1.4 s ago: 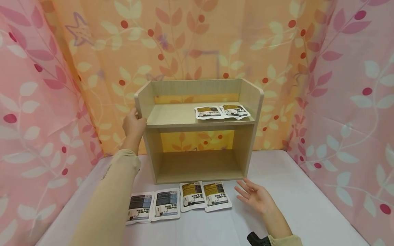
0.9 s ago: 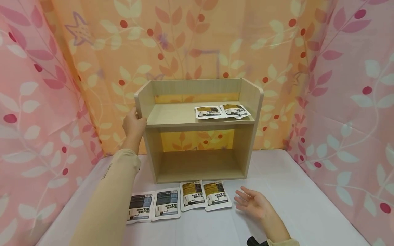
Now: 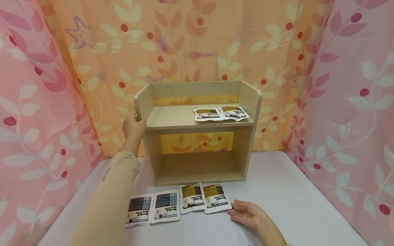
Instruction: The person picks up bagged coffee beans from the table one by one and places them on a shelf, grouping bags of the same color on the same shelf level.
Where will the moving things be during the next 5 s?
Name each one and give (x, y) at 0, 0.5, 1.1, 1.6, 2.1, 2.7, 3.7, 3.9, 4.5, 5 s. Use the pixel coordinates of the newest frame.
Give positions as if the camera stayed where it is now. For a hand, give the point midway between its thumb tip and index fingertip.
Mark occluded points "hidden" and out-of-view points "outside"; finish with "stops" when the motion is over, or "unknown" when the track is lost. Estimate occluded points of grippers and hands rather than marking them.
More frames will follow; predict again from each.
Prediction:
yellow-labeled white coffee bag: (215, 197) (215, 198) (214, 195) (215, 195) (218, 195) (221, 190) (219, 181) (220, 180) (219, 175) (216, 170)
right hand: (234, 204) (230, 205) (225, 203) (226, 202) (231, 201) (232, 196) (233, 188) (234, 186) (234, 181) (233, 176)

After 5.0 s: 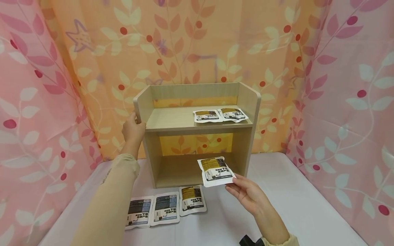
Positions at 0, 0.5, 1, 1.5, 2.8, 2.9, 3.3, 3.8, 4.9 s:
yellow-labeled white coffee bag: (216, 171) (215, 165) (213, 162) (211, 157) (195, 129) (193, 127) (189, 122) (184, 117) (180, 117)
left hand: (139, 119) (139, 119) (139, 119) (139, 118) (137, 105) stops
right hand: (233, 177) (233, 172) (232, 168) (229, 163) (211, 135) (209, 132) (205, 128) (197, 123) (190, 119)

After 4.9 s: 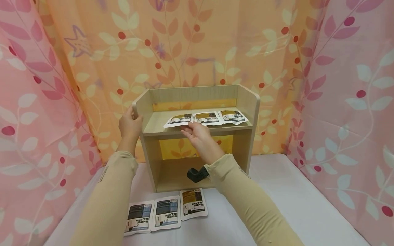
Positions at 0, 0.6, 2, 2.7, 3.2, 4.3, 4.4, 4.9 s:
right hand: (189, 122) (191, 124) (210, 138) (215, 152) (218, 160) (219, 182) (219, 183) (218, 192)

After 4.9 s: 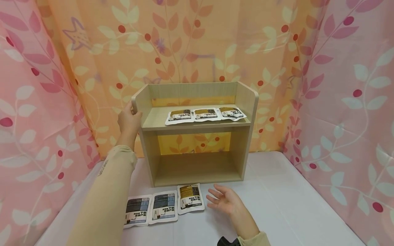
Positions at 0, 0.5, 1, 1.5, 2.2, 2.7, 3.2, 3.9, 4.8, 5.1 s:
yellow-labeled white coffee bag: (190, 197) (190, 197) (190, 197) (191, 198) (190, 197) (190, 197) (193, 192) (195, 184) (196, 174) (195, 170)
right hand: (215, 187) (215, 193) (213, 200) (205, 206) (201, 204) (202, 203) (204, 200) (208, 192) (210, 182) (210, 178)

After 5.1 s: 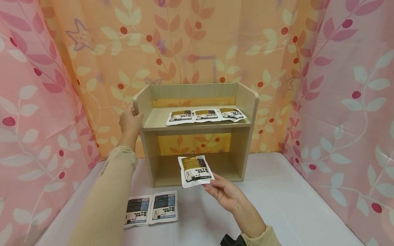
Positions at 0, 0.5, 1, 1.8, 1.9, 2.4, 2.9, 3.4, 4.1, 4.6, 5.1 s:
yellow-labeled white coffee bag: (196, 170) (197, 164) (196, 157) (190, 138) (189, 135) (182, 121) (172, 114) (163, 118) (158, 118) stops
left hand: (136, 106) (137, 107) (137, 106) (137, 106) (136, 106) (137, 107) (137, 107) (137, 107) (136, 108) (139, 113) (137, 125)
right hand: (210, 178) (211, 172) (211, 165) (207, 146) (205, 143) (196, 126) (184, 117) (173, 117) (176, 120) (192, 119) (215, 115)

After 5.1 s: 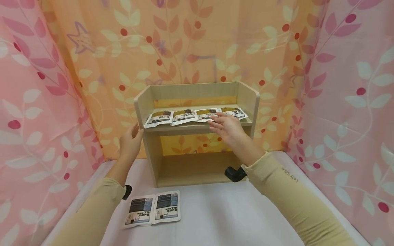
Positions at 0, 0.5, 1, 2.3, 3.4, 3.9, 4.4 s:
left hand: (138, 126) (135, 143) (129, 163) (127, 203) (125, 214) (122, 218) (126, 221)
right hand: (215, 115) (241, 116) (256, 123) (251, 134) (248, 139) stops

